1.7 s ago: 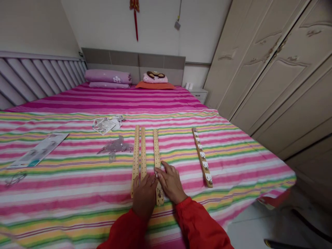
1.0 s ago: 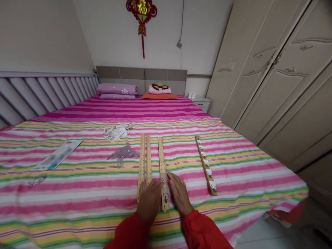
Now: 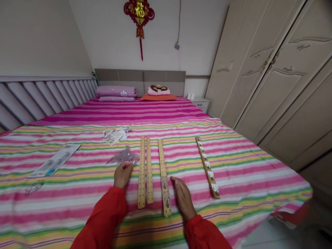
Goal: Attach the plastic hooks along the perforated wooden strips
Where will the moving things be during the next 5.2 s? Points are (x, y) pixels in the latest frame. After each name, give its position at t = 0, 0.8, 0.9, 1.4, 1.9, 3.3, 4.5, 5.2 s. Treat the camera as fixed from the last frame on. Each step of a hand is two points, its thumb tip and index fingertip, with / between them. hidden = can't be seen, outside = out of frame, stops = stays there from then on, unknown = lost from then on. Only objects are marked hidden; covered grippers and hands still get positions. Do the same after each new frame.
clear plastic adhesive hook: (132, 160) (160, 188) (160, 189) (159, 194) (162, 193) (163, 175) (164, 170) (163, 171)
left hand: (133, 164)/(133, 166) (155, 195)/(156, 194) (156, 196)/(157, 195) (155, 189)/(158, 187) (163, 199)/(158, 191) (167, 176)/(164, 171) (156, 180)/(165, 172) (156, 181)/(165, 174)
right hand: (176, 181)/(171, 177) (166, 187)/(166, 185) (166, 187)/(166, 186) (166, 190)/(164, 190) (166, 191)/(167, 193) (165, 179)/(164, 173) (164, 163)/(162, 164) (164, 165)/(162, 163)

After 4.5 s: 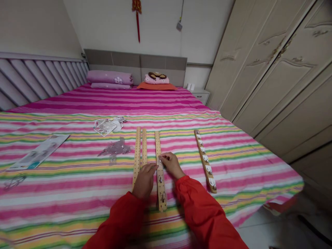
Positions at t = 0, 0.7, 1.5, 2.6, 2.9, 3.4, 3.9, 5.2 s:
clear plastic adhesive hook: hidden hidden hidden hidden (112, 161) (110, 165) (139, 172) (158, 165)
left hand: (151, 174)/(161, 166) (151, 175)/(161, 167) (157, 175)/(161, 166) (122, 162)/(118, 159) (116, 161)/(112, 159) (104, 168)/(106, 165) (134, 172)/(135, 167) (157, 164)/(155, 164)
right hand: (160, 157)/(159, 157) (160, 158)/(159, 156) (163, 170)/(158, 168) (165, 164)/(163, 158) (165, 164)/(163, 160) (167, 164)/(164, 161) (159, 170)/(158, 167) (163, 164)/(163, 164)

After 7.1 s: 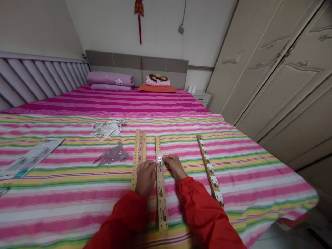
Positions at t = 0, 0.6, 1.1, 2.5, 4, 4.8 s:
clear plastic adhesive hook: (160, 162) (165, 158) (166, 162) (161, 172) (166, 163) (168, 159)
left hand: (154, 168)/(160, 163) (159, 168)/(161, 168) (157, 169)/(157, 168) (151, 179)/(159, 173) (151, 184)/(160, 177) (153, 183)/(160, 177)
right hand: (163, 158)/(165, 160) (167, 157)/(168, 158) (167, 157)/(171, 162) (162, 166)/(163, 167) (158, 165)/(164, 165) (168, 157)/(167, 159)

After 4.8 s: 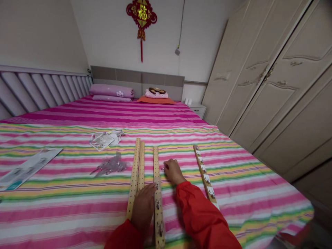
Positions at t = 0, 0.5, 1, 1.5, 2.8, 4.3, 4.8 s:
clear plastic adhesive hook: (166, 170) (168, 167) (159, 172) (157, 179) (158, 171) stops
left hand: (151, 195)/(158, 189) (149, 193)/(157, 185) (149, 181)/(153, 175) (153, 177)/(155, 174) (150, 184)/(157, 176) stops
right hand: (166, 168)/(165, 170) (166, 166)/(169, 169) (161, 170)/(161, 167) (157, 174)/(155, 169) (161, 166)/(160, 167) (157, 164)/(163, 166) (158, 174)/(162, 170)

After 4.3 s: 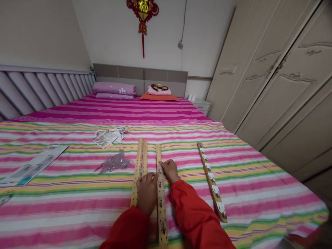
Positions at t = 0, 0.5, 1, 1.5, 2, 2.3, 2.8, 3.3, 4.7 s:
clear plastic adhesive hook: hidden hidden hidden (104, 170) (109, 176) (133, 178) (147, 187) (152, 193) (157, 165)
left hand: (152, 184)/(160, 174) (153, 182)/(160, 174) (149, 178)/(154, 170) (104, 172)/(104, 168) (107, 181)/(105, 178) (130, 181)/(129, 179) (144, 190)/(145, 187) (152, 196)/(153, 192) (160, 165)/(159, 164)
right hand: (160, 161)/(166, 163) (161, 171)/(165, 167) (166, 167)/(167, 167) (166, 167)/(167, 165) (170, 170)/(171, 168) (167, 174)/(167, 175) (147, 199)/(148, 174) (155, 193)/(150, 184) (160, 161)/(163, 166)

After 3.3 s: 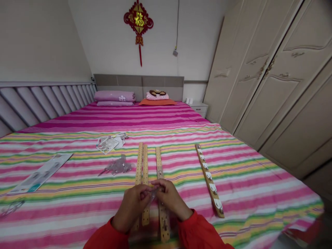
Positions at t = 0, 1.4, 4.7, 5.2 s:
clear plastic adhesive hook: (153, 192) (157, 166) (158, 156) (158, 156)
left hand: (153, 195)/(154, 192) (160, 166)/(158, 166) unknown
right hand: (156, 192)/(151, 184) (159, 162)/(163, 167) (164, 165)/(163, 161) (166, 171)/(166, 168)

